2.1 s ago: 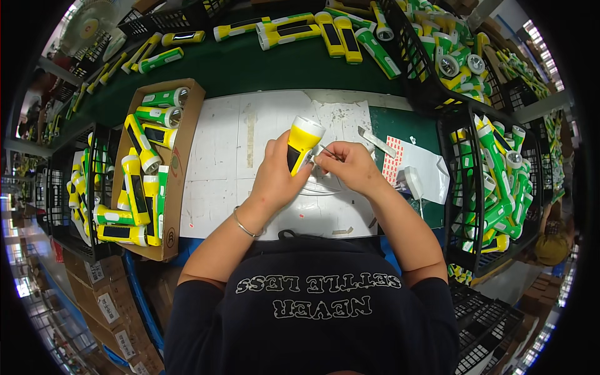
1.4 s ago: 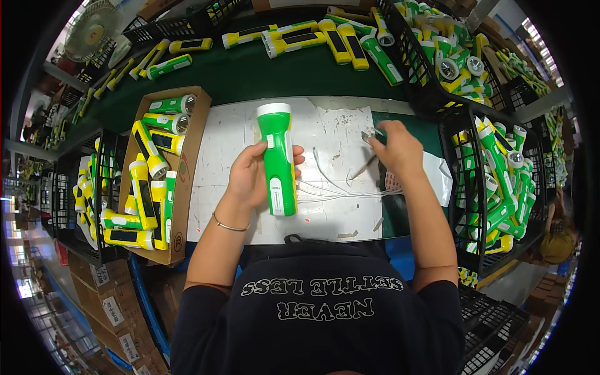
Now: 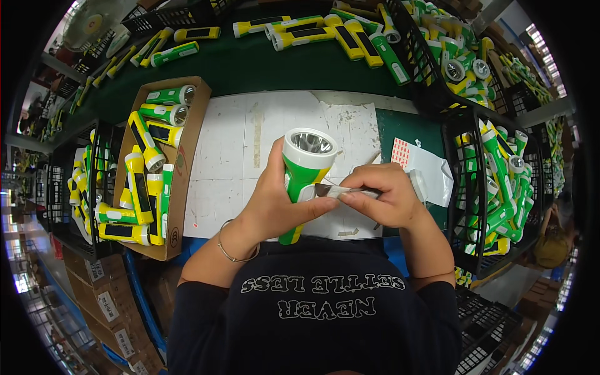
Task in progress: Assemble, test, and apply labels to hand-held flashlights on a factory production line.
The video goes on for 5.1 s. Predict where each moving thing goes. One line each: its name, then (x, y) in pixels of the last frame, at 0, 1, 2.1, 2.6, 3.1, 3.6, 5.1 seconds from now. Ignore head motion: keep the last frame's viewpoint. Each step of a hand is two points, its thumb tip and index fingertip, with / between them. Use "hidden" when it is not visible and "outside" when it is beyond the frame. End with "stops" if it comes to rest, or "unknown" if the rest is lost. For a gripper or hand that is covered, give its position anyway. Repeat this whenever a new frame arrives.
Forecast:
green and yellow flashlight: (302, 186) (306, 191) (515, 201) (495, 208) (495, 208) (505, 195) hidden
green and yellow flashlight: (390, 59) (390, 59) (390, 59) (390, 59) (390, 59) (390, 59) (353, 94)
metal utility knife: (345, 191) (349, 193) (356, 178) stops
left hand: (335, 205)/(306, 147) (337, 208)/(315, 153) (305, 138)/(315, 119) (318, 144)/(328, 128) (335, 145)/(336, 128) (338, 143)/(337, 127) (301, 118)/(313, 116)
right hand: (344, 200)/(342, 194) (355, 196)/(350, 195) (501, 220)/(515, 228) (504, 213)/(523, 219) (515, 186)/(527, 192) (504, 192)/(520, 170) (351, 112)/(350, 115)

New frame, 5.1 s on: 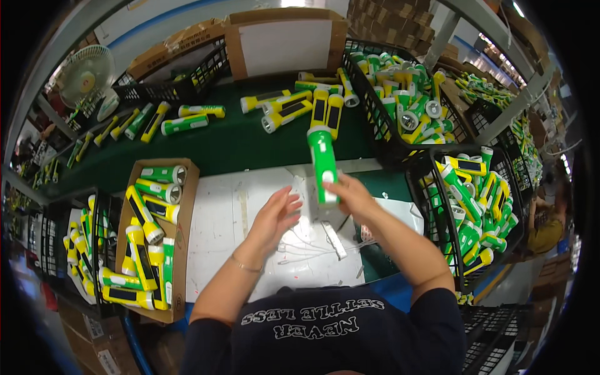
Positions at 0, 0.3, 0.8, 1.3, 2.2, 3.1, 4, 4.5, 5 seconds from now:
green and yellow flashlight: (323, 166) (298, 218) (294, 225) (281, 216) (278, 224) (290, 234) (271, 241) (272, 230) (283, 224)
white multi-head charging cable: (314, 249) (316, 245) (319, 236) (316, 251) (316, 251) (316, 251) (316, 251) (311, 252) (315, 248)
left hand: (281, 195)/(291, 190) (292, 195)/(304, 200) (290, 201)/(300, 205) (269, 193)/(283, 192) (283, 209)/(283, 202) (253, 254)/(257, 232) (278, 261)/(268, 239) (282, 244)/(268, 225) (292, 241)/(276, 220)
right hand: (322, 183)/(322, 186) (297, 252)/(303, 239) (323, 241)/(323, 239) (306, 286)/(311, 283) (310, 226)/(331, 228) (331, 238)/(323, 207) (296, 239)/(289, 211) (295, 231)/(299, 223) (303, 228)/(301, 229)

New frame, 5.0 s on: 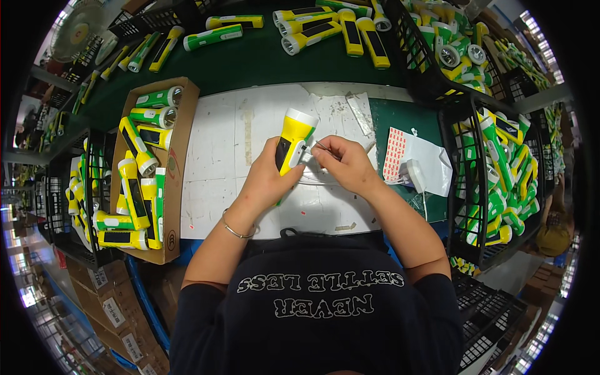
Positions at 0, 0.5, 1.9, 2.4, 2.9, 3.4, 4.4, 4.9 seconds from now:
green and yellow flashlight: (292, 148) (295, 145) (318, 190) (320, 187) (312, 197) (318, 181) (321, 220) (310, 186)
white multi-head charging cable: (328, 180) (327, 182) (355, 185) stops
left hand: (301, 169)/(284, 143) (298, 163)/(282, 132) (324, 219)/(329, 201) (327, 211)/(323, 192) (306, 174)/(346, 191) (333, 192)/(326, 162) (318, 257)/(344, 210) (324, 191)/(310, 166)
right hand: (315, 154)/(313, 155) (314, 154)/(314, 156) (343, 143)/(337, 140) (331, 148)/(334, 146) (344, 146)/(332, 141) (337, 152)/(330, 133) (320, 232)/(316, 192) (312, 194)/(296, 161)

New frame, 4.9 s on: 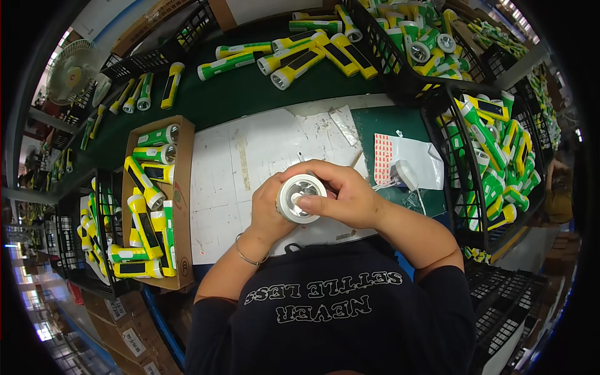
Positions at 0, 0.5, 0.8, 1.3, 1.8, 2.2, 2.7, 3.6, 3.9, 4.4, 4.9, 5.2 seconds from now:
green and yellow flashlight: (301, 200) (307, 205) (290, 208) (291, 186) (317, 170) (514, 145) hidden hidden hidden hidden hidden hidden
green and yellow flashlight: (337, 55) (337, 55) (337, 55) (337, 55) (337, 55) (337, 55) (337, 55) (297, 162) (297, 170) (293, 168) (298, 167) (305, 170)
white multi-head charging cable: (342, 193) (342, 193) (342, 193) (338, 190) (337, 192) (337, 192) (337, 192) (328, 195) (327, 196) (326, 194) (321, 192) (317, 184)
left hand: (317, 203)/(300, 183) (327, 205)/(322, 188) (276, 174)/(314, 186) (279, 158)/(303, 163) (281, 151)/(313, 145) (274, 153)/(299, 137) (287, 160)/(299, 146) (286, 138)/(307, 142) (288, 145)/(310, 150) (279, 143)/(302, 151) (290, 146)/(302, 149) (288, 149)/(308, 152)
right hand: (300, 206)/(283, 179) (302, 163)/(310, 167) (335, 125)/(322, 147) (312, 213)/(323, 220) (326, 220)/(332, 205) (509, 154)/(507, 167) (363, 77)/(375, 70) (323, 187)/(315, 193) (326, 191)/(320, 195) (328, 197)/(321, 201) (326, 196)/(333, 195) (314, 196)/(322, 194)

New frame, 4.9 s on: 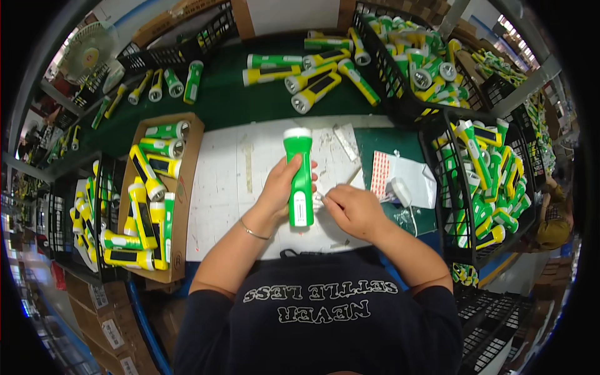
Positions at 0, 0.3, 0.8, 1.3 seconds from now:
green and yellow flashlight: (299, 177) (306, 180) (289, 171) (288, 183)
left hand: (296, 155)/(307, 159) (295, 156)/(312, 162) (272, 144)/(290, 146) (284, 160)/(299, 163)
right hand: (326, 204)/(332, 204) (314, 203)/(322, 202) (307, 242)/(326, 235) (331, 165)/(346, 176)

